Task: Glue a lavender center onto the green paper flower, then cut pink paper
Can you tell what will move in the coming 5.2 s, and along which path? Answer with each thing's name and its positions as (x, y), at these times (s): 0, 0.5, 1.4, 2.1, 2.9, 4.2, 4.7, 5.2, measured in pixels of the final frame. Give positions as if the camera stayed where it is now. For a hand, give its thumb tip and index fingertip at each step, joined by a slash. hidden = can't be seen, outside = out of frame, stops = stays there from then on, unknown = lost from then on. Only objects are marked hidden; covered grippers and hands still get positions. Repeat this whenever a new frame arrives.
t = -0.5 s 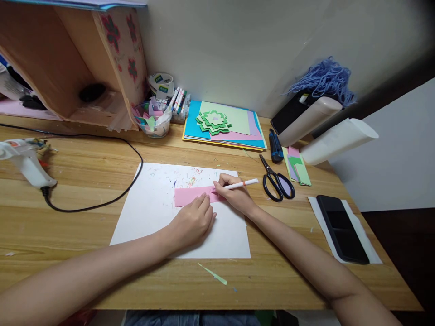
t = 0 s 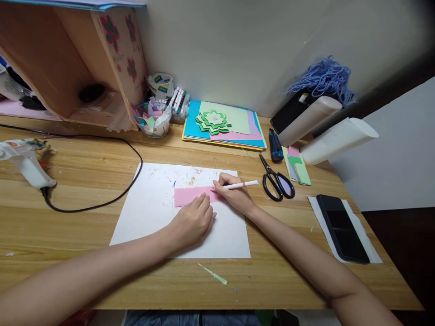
white marker pen with pink band: (239, 185) (240, 183) (248, 175) (247, 188) (240, 185) stops
right hand: (214, 183)/(224, 191) (217, 184)/(227, 192) (227, 168)/(229, 167) (220, 181)/(228, 186) (216, 183)/(226, 190) (218, 186)/(228, 190) (216, 183)/(225, 190) (218, 185)/(229, 190)

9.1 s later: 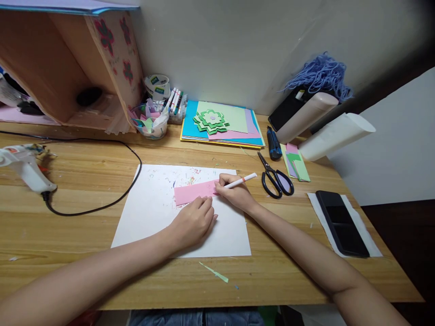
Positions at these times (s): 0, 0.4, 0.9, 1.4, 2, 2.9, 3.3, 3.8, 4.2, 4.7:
white marker pen with pink band: (239, 181) (240, 182) (240, 180) (240, 182) (247, 172) (237, 192) (235, 201) (235, 200) (233, 189) (235, 204)
left hand: (215, 217)/(211, 214) (215, 217)/(211, 214) (215, 217)/(211, 214) (215, 218)/(211, 214) (207, 199)/(204, 202) (211, 204)/(204, 208) (211, 211)/(204, 214) (213, 208)/(210, 223) (204, 194)/(207, 202) (205, 200)/(199, 214)
right hand: (216, 185)/(227, 191) (216, 184)/(227, 190) (218, 186)/(229, 190) (216, 184)/(226, 191) (229, 166)/(229, 169) (220, 198)/(221, 199) (218, 211)/(214, 211) (217, 211)/(214, 209) (218, 193)/(216, 190) (217, 210)/(217, 207)

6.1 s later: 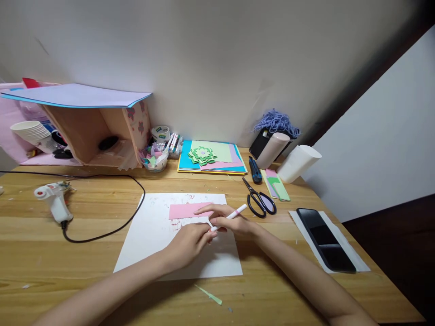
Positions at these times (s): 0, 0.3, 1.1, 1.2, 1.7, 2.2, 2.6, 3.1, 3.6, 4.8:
white marker pen with pink band: (230, 216) (237, 210) (227, 198) (228, 197) (228, 195) (230, 195) (230, 194) (230, 195) (228, 195) (226, 197)
left hand: (214, 231)/(213, 243) (225, 226)/(213, 236) (210, 234)/(208, 227) stops
right hand: (211, 222)/(196, 214) (219, 219)/(203, 212) (209, 196)/(215, 198) (210, 196)/(218, 199) (210, 196)/(218, 201) (213, 196)/(220, 200) (213, 196)/(221, 200) (213, 197)/(221, 201) (210, 196)/(218, 201) (208, 198)/(216, 202)

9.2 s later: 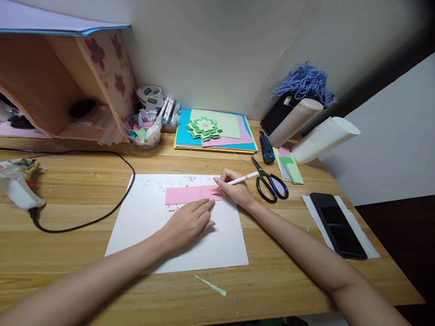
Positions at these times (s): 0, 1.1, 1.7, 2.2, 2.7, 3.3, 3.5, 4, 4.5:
right hand: (214, 179)/(224, 186) (219, 183)/(229, 188) (217, 184)/(228, 190) (215, 183)/(225, 190) stops

